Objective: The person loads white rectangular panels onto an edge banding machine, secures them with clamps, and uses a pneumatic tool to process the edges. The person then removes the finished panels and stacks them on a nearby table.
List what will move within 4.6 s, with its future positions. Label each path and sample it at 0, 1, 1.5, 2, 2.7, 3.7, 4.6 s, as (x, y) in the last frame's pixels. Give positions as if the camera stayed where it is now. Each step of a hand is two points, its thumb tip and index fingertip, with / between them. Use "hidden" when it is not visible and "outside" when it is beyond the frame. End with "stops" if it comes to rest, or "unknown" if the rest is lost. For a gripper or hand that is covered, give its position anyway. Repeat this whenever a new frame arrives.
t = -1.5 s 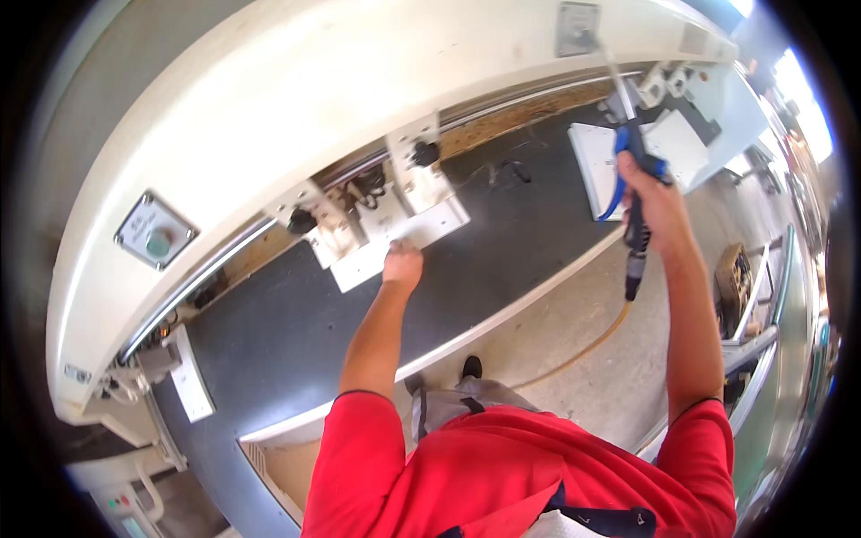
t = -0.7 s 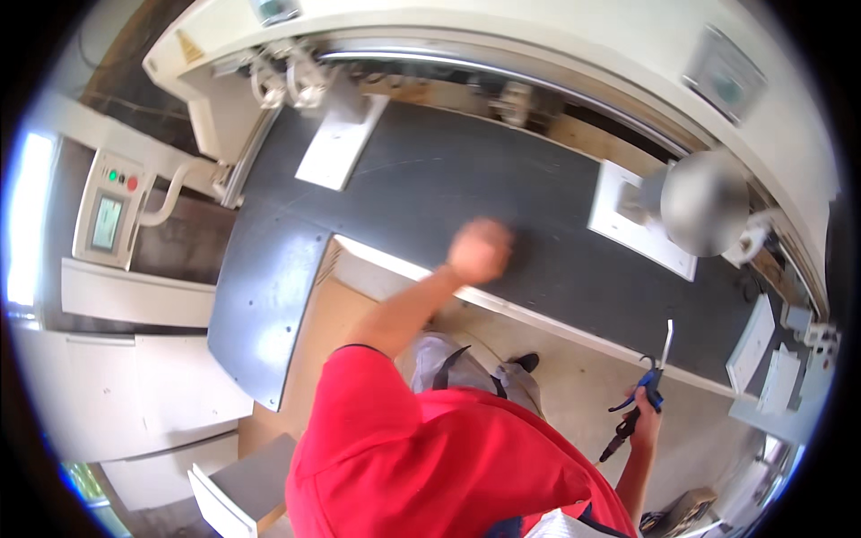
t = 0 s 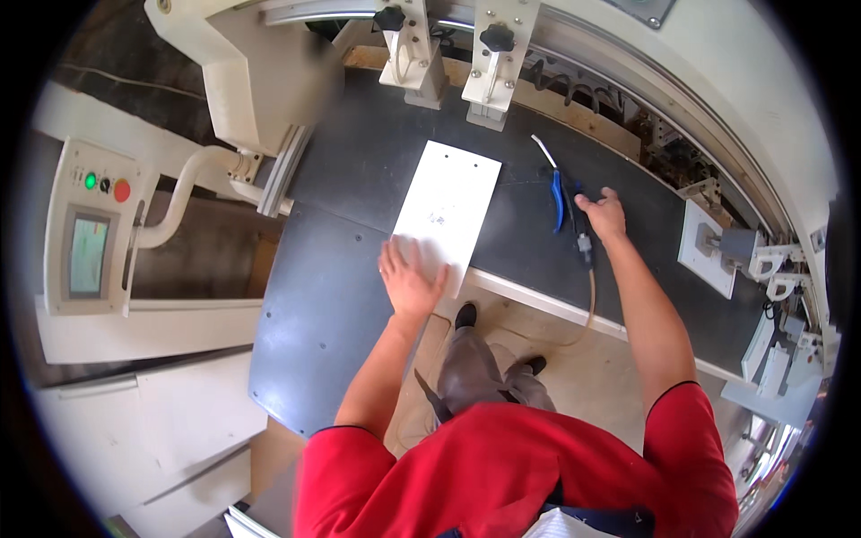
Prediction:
small white panel: (444, 215) (709, 432) (749, 396) (756, 343) (771, 397) (769, 418) (768, 471)
stack of small white panels: (757, 348) (757, 348) (757, 348) (773, 329) (773, 399) (772, 417) (768, 470)
stack of wider white panels: (775, 371) (775, 371) (775, 371) (775, 371) (782, 368) (772, 388) (769, 460)
left hand: (438, 261)/(409, 238) (699, 405)/(683, 409) (730, 367)/(729, 357) (741, 345)/(741, 324) (774, 363)/(777, 346) (768, 390)/(768, 381) (777, 455)/(773, 456)
right hand: (585, 197)/(603, 194) (685, 439)/(688, 431) (743, 398)/(741, 392) (742, 354)/(740, 358) (764, 401)/(760, 397) (760, 427)/(758, 418) (760, 475)/(760, 472)

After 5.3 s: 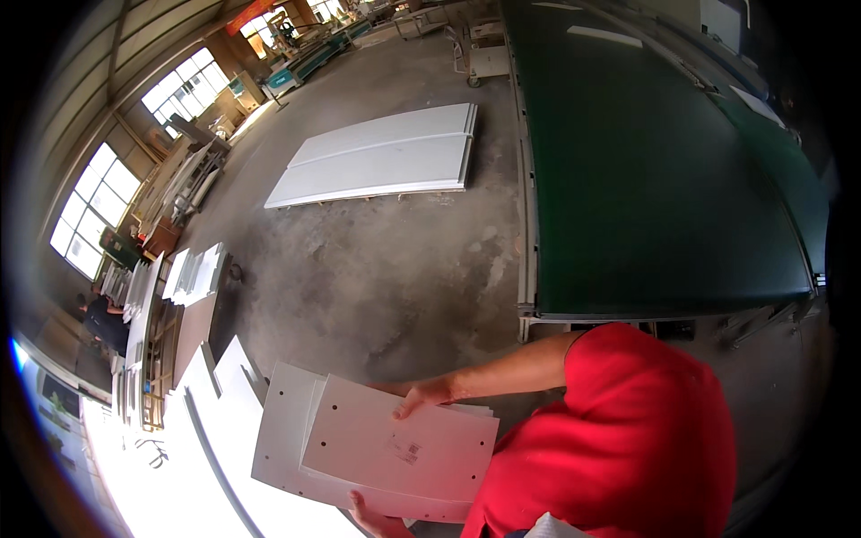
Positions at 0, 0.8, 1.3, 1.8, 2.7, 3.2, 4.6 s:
small white panel: (401, 440) (197, 239) (186, 232) (180, 232) (189, 260) stops
stack of small white panels: (393, 443) (194, 242) (187, 239) (183, 235) (191, 262) (188, 262) (187, 255)
stack of wider white panels: (299, 437) (191, 253) (174, 248) (173, 256) (188, 276) stops
left hand: (356, 489)/(355, 469) (207, 279)/(207, 283) (189, 265)/(188, 270) (186, 277)/(187, 282) (202, 299)/(201, 308) (208, 292)/(209, 299) (269, 253)/(279, 254)
right hand: (395, 412)/(373, 397) (230, 244)/(233, 253) (217, 237)/(219, 244) (204, 231)/(207, 236) (210, 258)/(214, 258) (214, 261)/(217, 260) (221, 273)/(224, 279)

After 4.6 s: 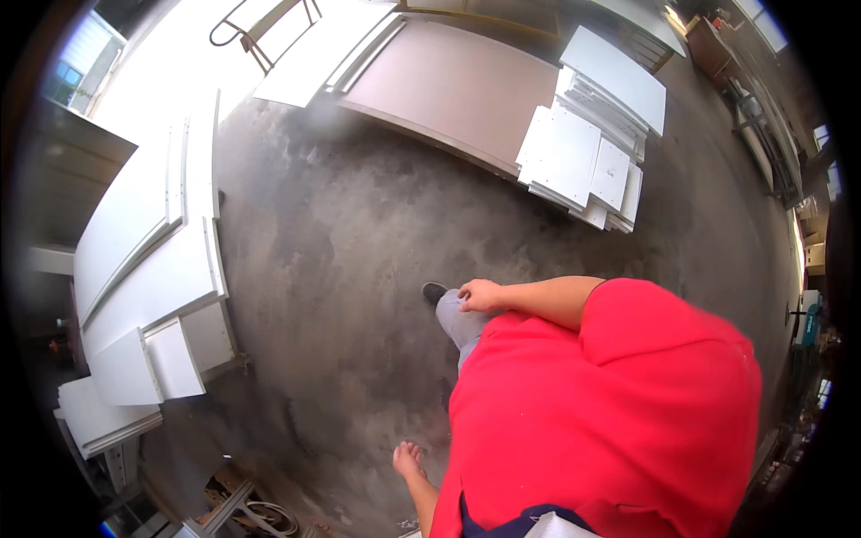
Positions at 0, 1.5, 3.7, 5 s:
left hand: (403, 443)/(400, 445) (177, 504)/(180, 503) unknown
right hand: (462, 308)/(461, 296) (166, 452)/(167, 447) (131, 496)/(131, 494) (115, 495)/(114, 491)

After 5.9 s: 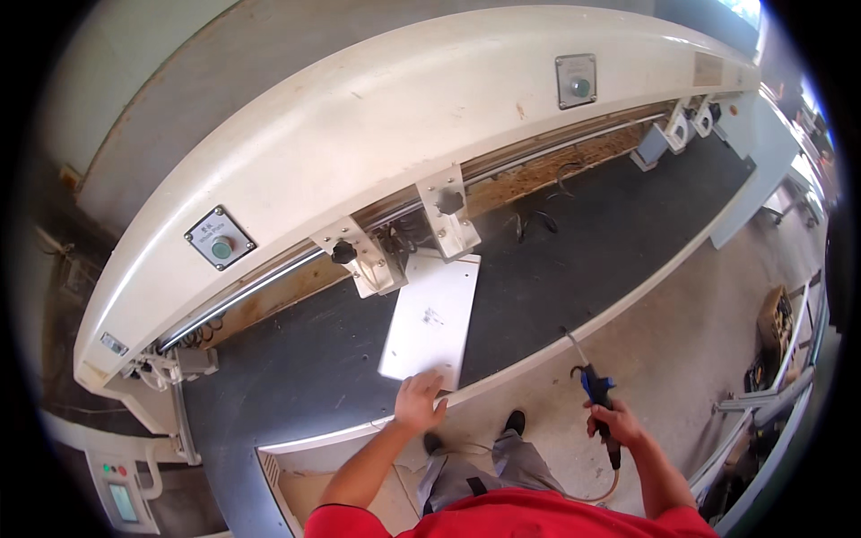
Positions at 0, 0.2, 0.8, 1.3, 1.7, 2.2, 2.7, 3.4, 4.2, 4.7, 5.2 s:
blue and black air gun: (597, 395) (575, 402) (570, 386) (642, 306) (645, 206) (648, 335) (490, 422) (266, 533) outside hidden outside
small white panel: (430, 320) (427, 347) (439, 297) (444, 275) (444, 276) (438, 273) (431, 276) stops
left hand: (440, 399)/(436, 371) (412, 391)/(426, 353) (443, 331)/(440, 316) (447, 303)/(443, 294) (446, 305)/(443, 303) (449, 304)/(445, 298) (431, 524)/(426, 517) outside unknown
right hand: (590, 419)/(582, 419) (581, 413)/(575, 413) (567, 408)/(560, 403) (636, 329)/(618, 321) (643, 233)/(629, 235) (656, 344)/(640, 347) (499, 418)/(504, 428) (257, 533)/(274, 536) outside unknown

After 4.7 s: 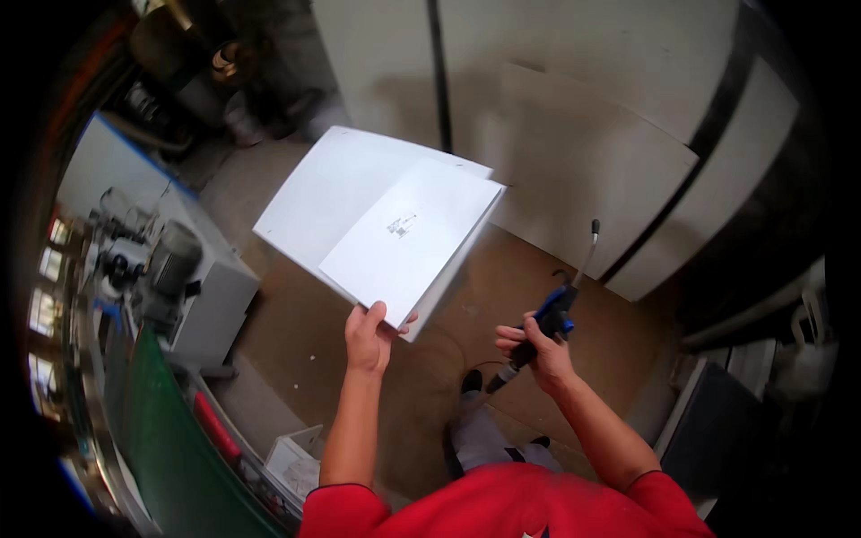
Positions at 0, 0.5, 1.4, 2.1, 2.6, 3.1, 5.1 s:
blue and black air gun: (552, 317) (665, 499) outside outside outside (672, 518) outside
small white panel: (410, 239) (698, 473) hidden hidden hidden hidden hidden
large white panel: (330, 195) (330, 195) (330, 195) (330, 195) (330, 195) (365, 231) (704, 503)
left hand: (380, 303)/(388, 293) (639, 481)/(642, 466) outside outside (478, 373)/(462, 366) (386, 296)/(377, 309) (697, 504)/(691, 501)
right hand: (533, 319)/(526, 320) (666, 480)/(664, 478) outside outside outside (684, 502)/(671, 511) outside

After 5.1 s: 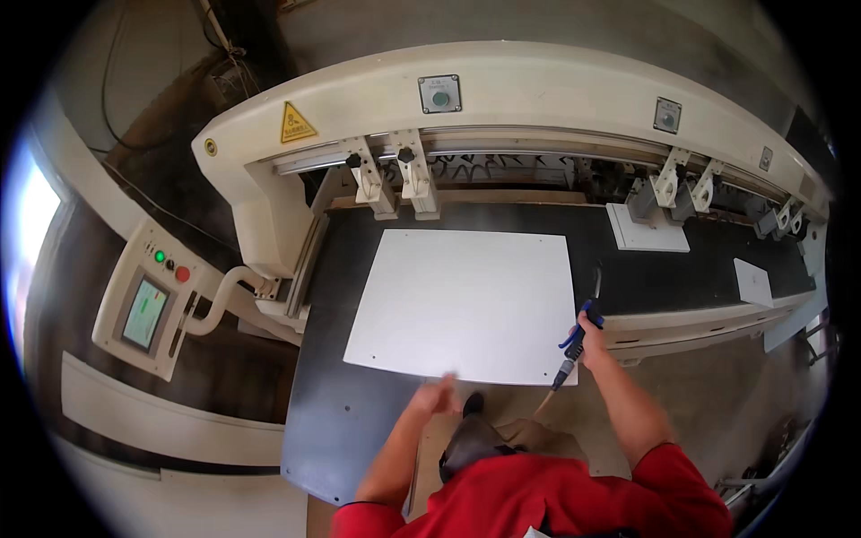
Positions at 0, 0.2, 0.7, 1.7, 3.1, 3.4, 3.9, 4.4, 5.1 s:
blue and black air gun: (583, 330) (608, 354) (626, 392) (614, 354) (570, 238) (621, 381) (652, 446) (684, 409) (718, 337)
small white panel: (648, 229) (648, 229) (648, 229) (648, 229) (648, 229) (648, 229) (648, 229) (648, 233) (645, 286)
large white panel: (464, 304) (467, 298) (467, 298) (459, 296) (450, 268) (457, 271) stops
sliding clamp with black knob: (416, 178) (416, 178) (410, 186) (507, 179) (507, 179) (507, 179) (506, 182) stops
left hand: (448, 377)/(448, 383) (437, 283)/(421, 276) (395, 157)/(404, 169) (494, 352)/(492, 306) (453, 340)/(461, 300) (467, 315)/(462, 285) (503, 159)/(494, 170) (631, 267)/(622, 247) (614, 321)/(601, 328)
right hand: (582, 312)/(576, 323) (611, 340)/(594, 353) (636, 382)/(617, 389) (613, 350)/(594, 356) (560, 240)/(559, 249) (621, 375)/(613, 382) (651, 439)/(642, 447) (679, 413)/(677, 419) (715, 331)/(710, 338)

